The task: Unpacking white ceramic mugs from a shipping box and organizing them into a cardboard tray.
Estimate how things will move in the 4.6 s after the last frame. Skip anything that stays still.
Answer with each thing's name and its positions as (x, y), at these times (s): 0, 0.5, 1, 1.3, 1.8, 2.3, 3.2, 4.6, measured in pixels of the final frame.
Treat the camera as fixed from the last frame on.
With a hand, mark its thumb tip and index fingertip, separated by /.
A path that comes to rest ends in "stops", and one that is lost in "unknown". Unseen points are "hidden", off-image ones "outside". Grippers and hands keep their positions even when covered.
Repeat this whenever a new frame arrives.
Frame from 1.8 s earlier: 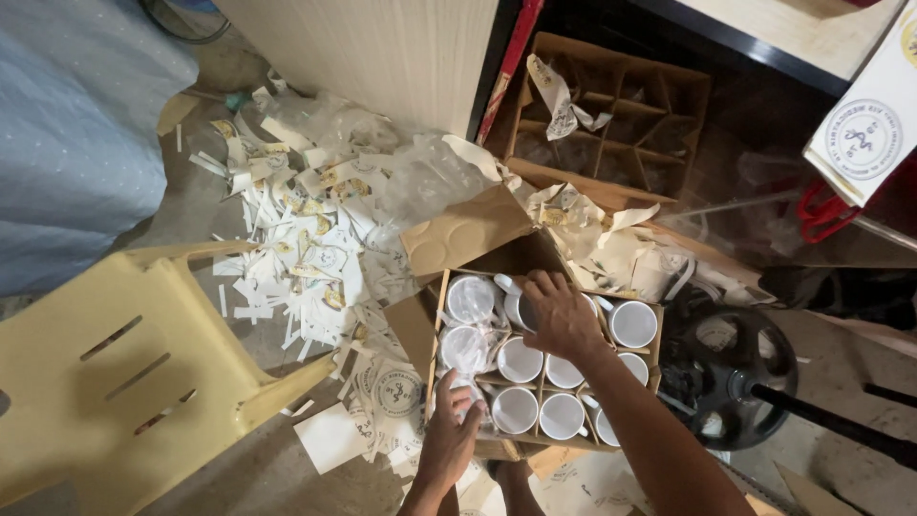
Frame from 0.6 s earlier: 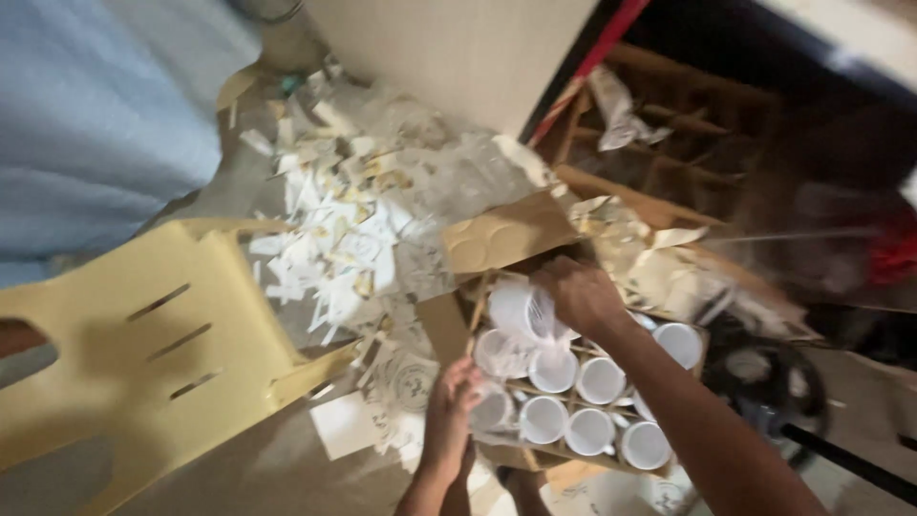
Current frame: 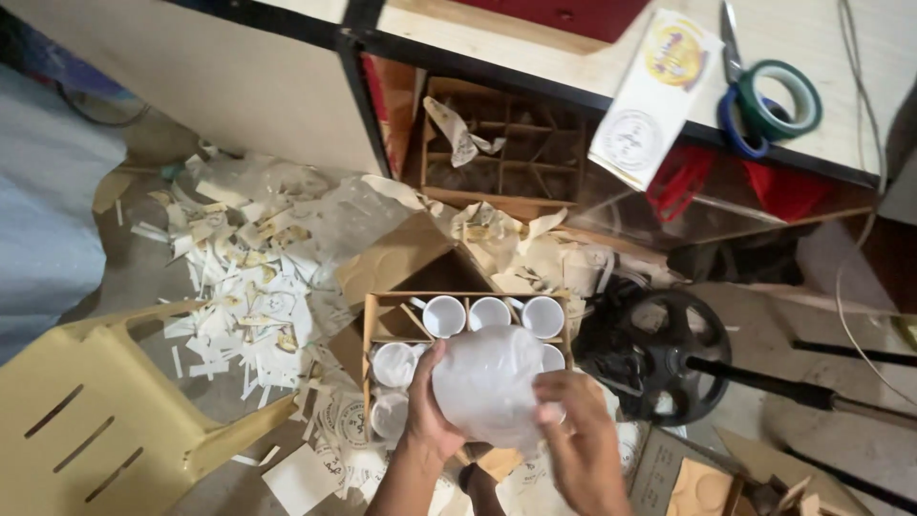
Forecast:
white ceramic mug: (487, 384) (497, 391) (521, 368) (482, 347) (447, 341) (433, 330) (376, 317) (386, 313)
clear plastic bag: (494, 384) (489, 379) (502, 454) (458, 432) (390, 305) (384, 306) hidden hidden
left hand: (432, 341)/(482, 336) (414, 334)/(439, 341) (447, 424)/(435, 366) (432, 437)/(437, 395) (382, 321)/(371, 299) (410, 326)/(405, 310) (388, 423)/(386, 406) (352, 370)/(354, 363)
right hand: (538, 403)/(547, 391) (509, 412)/(525, 376) (560, 398)/(537, 375) (527, 363)/(509, 337) (480, 349)/(476, 327) (453, 344)/(454, 331) (369, 338)/(380, 331) (382, 384)/(395, 365)

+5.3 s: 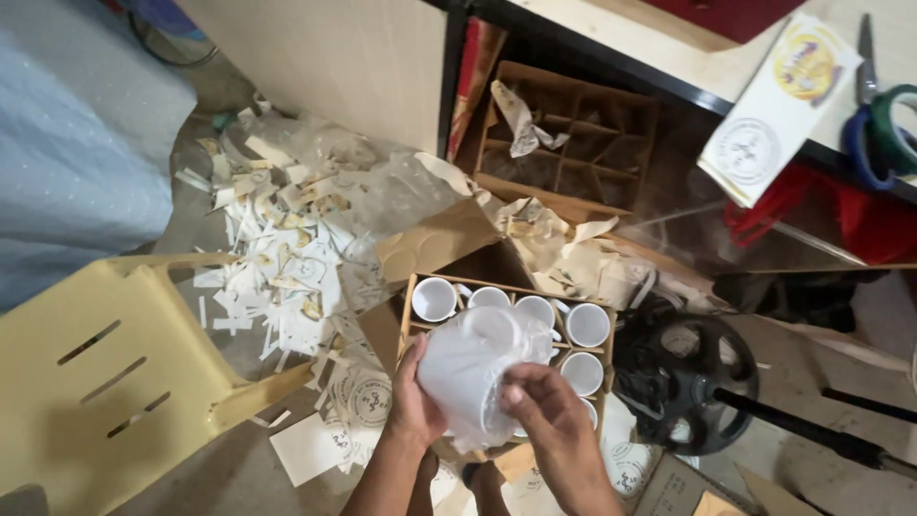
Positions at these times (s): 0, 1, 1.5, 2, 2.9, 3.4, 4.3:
white ceramic mug: (480, 373) (572, 388) (533, 346) (513, 384) (440, 358) (424, 349) (428, 338)
clear plastic bag: (490, 378) (526, 450) (459, 465) (440, 338) hidden hidden hidden
left hand: (419, 336)/(465, 327) (462, 368)/(471, 346) (449, 418)/(461, 407) (439, 353)/(433, 339) (404, 357)/(413, 345) (426, 359)/(420, 345) (389, 402)/(396, 396)
right hand: (515, 390)/(520, 374) (580, 422)/(576, 394) (549, 377)/(549, 348) (523, 412)/(522, 385) (417, 365)/(431, 359) (434, 419)/(431, 405) (431, 422)/(429, 406)

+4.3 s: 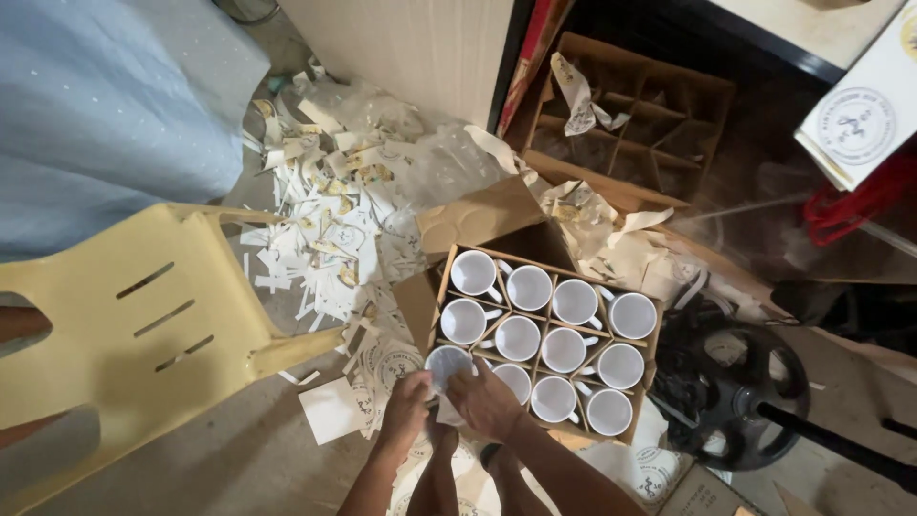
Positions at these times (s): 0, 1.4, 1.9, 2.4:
white ceramic mug: (449, 370) (620, 394) (669, 383) (671, 369)
clear plastic bag: (449, 384) (591, 370) (625, 423) (501, 430)
left hand: (422, 379)/(429, 373) (517, 338)/(548, 329) (573, 397)/(557, 358) (489, 410)/(499, 419)
right hand: (463, 403)/(462, 387) (629, 418)/(608, 405) (669, 426)/(639, 417) (668, 425)/(645, 421)

